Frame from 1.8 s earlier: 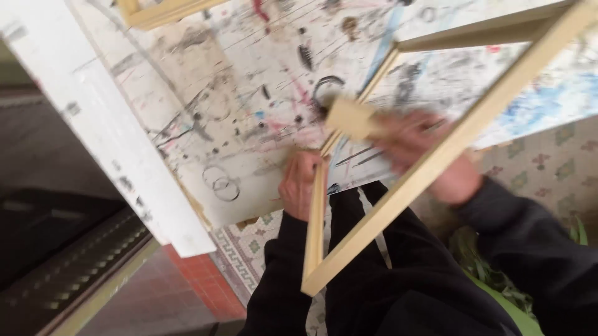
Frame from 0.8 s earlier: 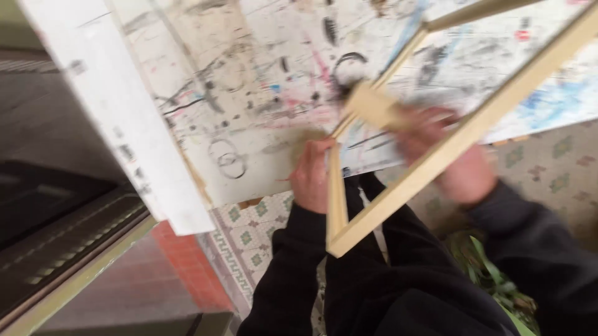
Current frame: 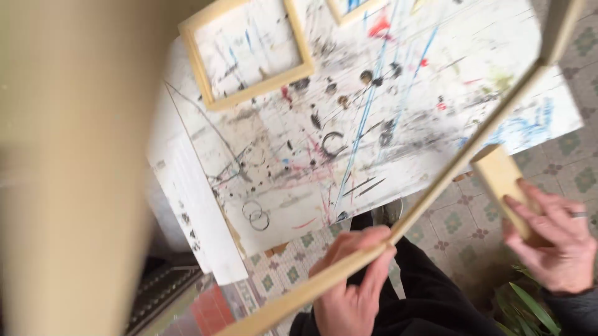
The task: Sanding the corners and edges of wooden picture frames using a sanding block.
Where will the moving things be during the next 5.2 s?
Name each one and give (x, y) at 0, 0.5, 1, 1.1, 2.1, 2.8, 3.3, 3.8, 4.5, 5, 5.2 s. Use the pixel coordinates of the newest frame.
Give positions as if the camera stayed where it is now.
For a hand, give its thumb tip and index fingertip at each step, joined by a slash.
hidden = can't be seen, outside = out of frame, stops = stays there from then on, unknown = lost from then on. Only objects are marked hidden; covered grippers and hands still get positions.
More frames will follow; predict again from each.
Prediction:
large thin wooden picture frame: (308, 140) (259, 147) (259, 201) (259, 211) (346, 211) (354, 212) (352, 212) (352, 210) (351, 209) (348, 208) (346, 208)
wooden sanding block: (512, 196) (515, 217) (498, 209) (487, 202) (376, 164) (380, 151) (381, 155) (383, 154) (374, 162) (369, 164) (368, 157)
left hand: (389, 247)/(379, 236) (397, 311)/(395, 297) unknown
right hand: (503, 230)/(512, 207) (507, 249)/(515, 223) (497, 243)/(498, 215) (484, 235)/(485, 206) (382, 176)/(361, 166) (370, 172)/(364, 157) (370, 177)/(361, 163) (375, 176)/(360, 159) (371, 177)/(356, 164) (365, 177)/(356, 163) (374, 184)/(360, 175)

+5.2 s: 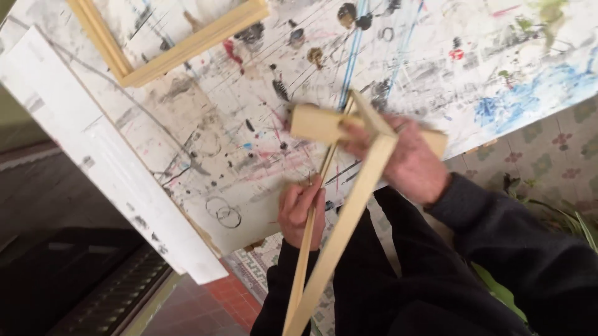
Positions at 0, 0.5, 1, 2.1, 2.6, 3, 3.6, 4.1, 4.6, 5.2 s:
large thin wooden picture frame: (338, 201) (260, 165) (313, 196) (340, 205) (339, 206) (338, 206) (340, 203) (255, 159) (253, 158) (251, 146)
wooden sanding block: (366, 133) (373, 127) (385, 129) (376, 129) (385, 126) (376, 132) (378, 124) (380, 120) (382, 116) (367, 113)
right hand: (375, 171)/(356, 161) (378, 150)/(352, 134) (387, 153)/(358, 138) (374, 160)/(347, 132) (382, 157)/(353, 129) (374, 155)/(348, 133) (375, 157)/(348, 130) (382, 144)/(353, 132) (379, 138)/(353, 125) (373, 136)/(348, 124)

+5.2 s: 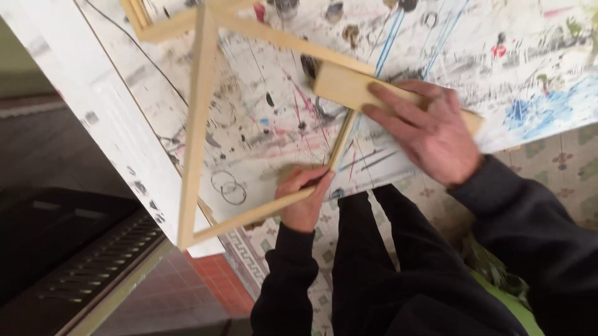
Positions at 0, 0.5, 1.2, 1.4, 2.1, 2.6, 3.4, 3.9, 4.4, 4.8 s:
large thin wooden picture frame: (266, 126) (279, 107) (262, 101) (265, 96) (264, 100) (271, 104) (273, 105) (263, 97) (246, 125) (209, 115)
wooden sanding block: (394, 104) (371, 115) (348, 125) (373, 114) (346, 163) (338, 159) (337, 161) (381, 123) (445, 145) (512, 170)
left hand: (331, 174)/(324, 167) (324, 174)/(313, 163) (308, 176)/(299, 170) (308, 175)/(299, 168) (308, 173)/(278, 157) (310, 173)/(279, 156) (311, 173)/(282, 154) (305, 177)/(291, 163) (323, 240)/(310, 217) (278, 262)/(271, 241)
right hand: (397, 129)/(373, 113) (370, 138)/(348, 127) (362, 137)/(338, 129) (369, 135)/(352, 126) (359, 176)/(337, 166) (348, 181)/(331, 168) (349, 178)/(335, 166) (398, 152)/(378, 137) unknown

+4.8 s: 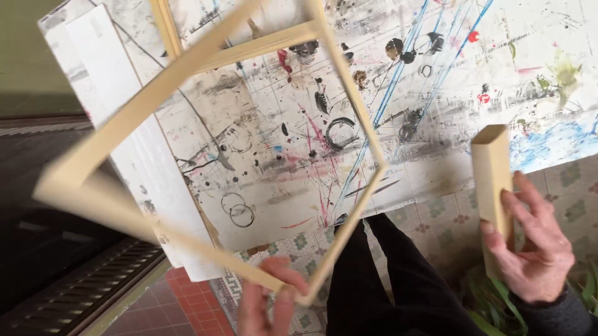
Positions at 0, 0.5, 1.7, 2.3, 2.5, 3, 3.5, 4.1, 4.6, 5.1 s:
large thin wooden picture frame: (234, 145) (379, 156) (371, 173) (376, 173) (371, 169) (375, 170) (377, 169) (376, 167) stops
wooden sanding block: (494, 201) (352, 175) (351, 177) (360, 178) (331, 206) (334, 192) (344, 185) (334, 195) (338, 191) (353, 181)
left hand: (289, 285)/(281, 265) (334, 236)/(328, 195) (309, 217)/(301, 209) (310, 218)/(303, 210) (309, 218)/(302, 211) (311, 218)/(304, 209) stops
right hand: (485, 222)/(503, 195) (352, 201)/(339, 178) (349, 197)/(335, 183) (341, 202)/(331, 179) (335, 211)/(324, 200) (347, 208)/(329, 193) (352, 210)/(336, 191) (344, 214)/(324, 197) (347, 214)/(330, 196) (353, 202)/(345, 179)

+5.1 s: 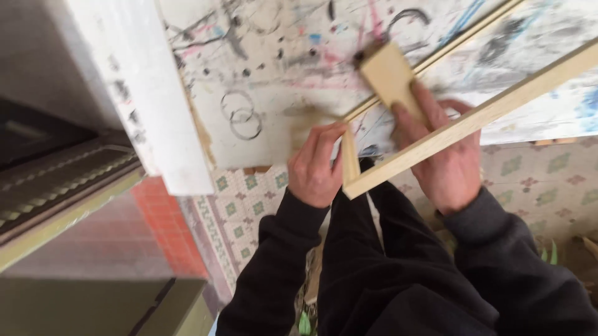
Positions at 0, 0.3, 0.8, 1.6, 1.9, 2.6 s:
large thin wooden picture frame: (469, 81) (479, 77) (473, 83) (472, 87) (476, 88) (482, 95)
wooden sanding block: (407, 105) (426, 92) (422, 87) (468, 90) (447, 112) (517, 61)
left hand: (344, 140)/(341, 125) (348, 145)/(343, 126) (351, 129)/(348, 119) (356, 125)/(359, 110) (357, 125)/(359, 110) (360, 127)/(364, 112)
right hand: (396, 134)/(397, 100) (409, 125)/(411, 97) (411, 113)/(411, 88) (452, 94)/(439, 81) (428, 119)/(426, 101) (490, 89)/(484, 62)

